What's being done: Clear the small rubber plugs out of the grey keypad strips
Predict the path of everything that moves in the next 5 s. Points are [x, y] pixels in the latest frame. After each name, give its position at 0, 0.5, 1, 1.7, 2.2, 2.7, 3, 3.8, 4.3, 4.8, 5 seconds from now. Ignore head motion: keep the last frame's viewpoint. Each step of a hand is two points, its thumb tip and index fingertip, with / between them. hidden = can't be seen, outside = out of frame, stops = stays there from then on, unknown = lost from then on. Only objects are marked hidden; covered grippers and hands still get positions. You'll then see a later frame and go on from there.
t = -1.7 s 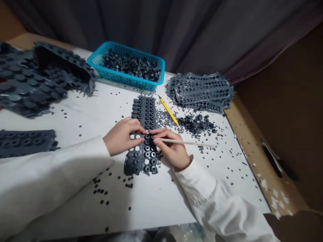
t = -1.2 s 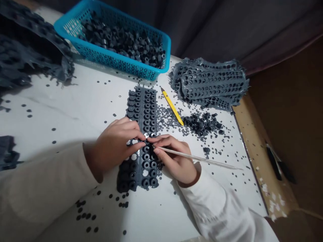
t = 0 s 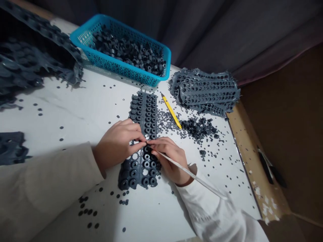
white tweezers: [189, 173] [189, 176] [204, 153] [206, 155] [201, 162] [199, 166] [194, 169] [189, 176] [174, 210] stops
grey rubber keypad strip with open holes: [141, 139] [141, 139] [142, 140] [144, 147] [143, 147] [145, 147] [145, 148] [143, 147] stops
left hand: [145, 141]/[143, 144] [145, 142]/[143, 145] [146, 142]/[150, 137] [134, 140]/[121, 145] [140, 156]/[139, 150] [146, 153]/[147, 148] [148, 152]/[145, 151] [147, 152]/[144, 151] [119, 178]/[119, 169] [121, 175]/[120, 167] [121, 174]/[120, 166]
right hand: [153, 151]/[150, 154] [154, 151]/[149, 153] [173, 138]/[171, 137] [173, 146]/[173, 142] [167, 148]/[170, 144] [162, 160]/[164, 158] [156, 163]/[158, 160] [155, 161]/[155, 162] [130, 204]/[132, 200] [132, 198]/[132, 196] [133, 199]/[131, 196]

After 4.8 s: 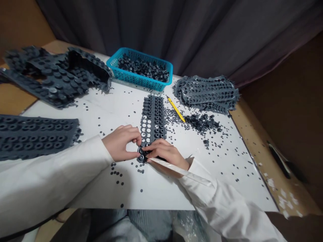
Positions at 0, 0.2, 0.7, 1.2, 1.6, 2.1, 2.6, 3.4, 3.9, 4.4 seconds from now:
white tweezers: [179, 171] [180, 171] [174, 181] [178, 163] [176, 170] [172, 177] [175, 164] [184, 164] [188, 159] [190, 169]
left hand: [139, 152]/[138, 146] [138, 151]/[138, 146] [137, 151]/[138, 146] [139, 153]/[139, 145] [138, 153]/[139, 147] [138, 154]/[140, 147] [140, 152]/[140, 146] [145, 143]/[137, 148] [146, 140]/[139, 146] [147, 140]/[140, 147]
right hand: [148, 162]/[148, 161] [148, 162]/[147, 161] [150, 152]/[144, 153] [148, 153]/[148, 154] [148, 154]/[147, 155] [149, 149]/[145, 149] [153, 146]/[148, 145] [161, 139]/[155, 139] [157, 147]/[157, 149] [155, 149]/[153, 151]

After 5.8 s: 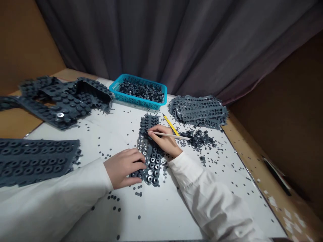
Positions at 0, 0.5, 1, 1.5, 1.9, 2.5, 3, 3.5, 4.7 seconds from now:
white tweezers: [169, 135] [164, 146] [166, 134] [164, 136] [165, 127] [164, 126] [164, 128] [164, 122] [186, 118]
left hand: [141, 179]/[146, 170] [145, 166]/[146, 144] [145, 167]/[146, 144] [144, 168]/[146, 144] [143, 168]/[146, 145] [144, 168]/[146, 145] [144, 167]/[146, 145] [143, 167]/[146, 145] [141, 135]/[137, 131]
right hand: [149, 132]/[148, 133] [146, 137]/[143, 138] [147, 129]/[146, 131] [145, 129]/[142, 131] [146, 126]/[146, 128] [148, 120]/[147, 121] [146, 124]/[144, 124] [147, 120]/[145, 120] [173, 115]/[174, 119]

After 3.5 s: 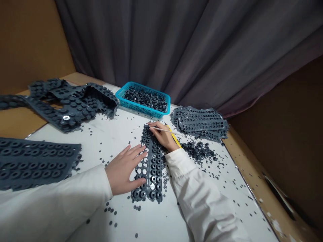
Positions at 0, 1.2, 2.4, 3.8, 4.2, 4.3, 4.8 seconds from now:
white tweezers: [167, 131] [189, 129] [237, 147] [270, 153] [273, 163] [276, 167] [254, 164]
grey rubber keypad strip with open holes: [149, 161] [149, 161] [301, 148] [219, 186] [219, 184] [221, 166] [184, 181]
left hand: [144, 177]/[148, 153] [144, 143]/[139, 138] [206, 153]/[234, 113] [179, 171]/[170, 174] [177, 155]/[177, 149] [176, 157]/[175, 150] [155, 159]/[146, 162]
right hand: [150, 128]/[149, 128] [176, 126]/[177, 129] [230, 132]/[208, 121] [245, 146]/[255, 139] [245, 154]/[255, 145] [247, 156]/[256, 146] [224, 155]/[235, 146]

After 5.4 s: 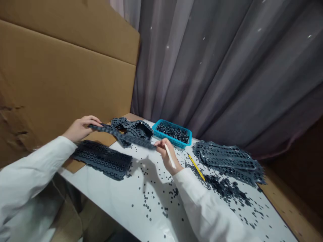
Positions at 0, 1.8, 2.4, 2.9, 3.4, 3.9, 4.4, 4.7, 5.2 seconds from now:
white tweezers: [170, 155] outside [219, 241] [204, 236] outside [205, 222] [202, 228] [205, 212] [201, 213]
grey rubber keypad strip with open holes: [124, 137] [121, 161] stops
grey rubber keypad strip with plugs: [143, 126] [172, 182] [168, 179] [167, 181] stops
right hand: [153, 151]/[161, 149] [167, 222]/[166, 219] [194, 215]/[189, 211] [184, 214]/[184, 213] [183, 209]/[181, 209] [183, 204]/[183, 206] [182, 196]/[180, 197] [183, 195]/[184, 198] [183, 188]/[181, 188]

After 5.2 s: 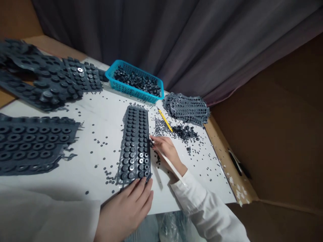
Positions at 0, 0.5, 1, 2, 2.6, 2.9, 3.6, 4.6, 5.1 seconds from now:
white tweezers: [172, 166] [175, 163] [178, 157] [172, 150] [174, 144] [170, 144] [169, 140] [168, 135] [168, 134]
right hand: [154, 148]/[152, 149] [154, 158]/[156, 157] [159, 146]/[158, 148] [153, 146]/[153, 147] [156, 137]/[156, 138] [152, 141]/[152, 142] [152, 136]/[153, 137] [152, 131]/[153, 133] [152, 130]/[153, 132]

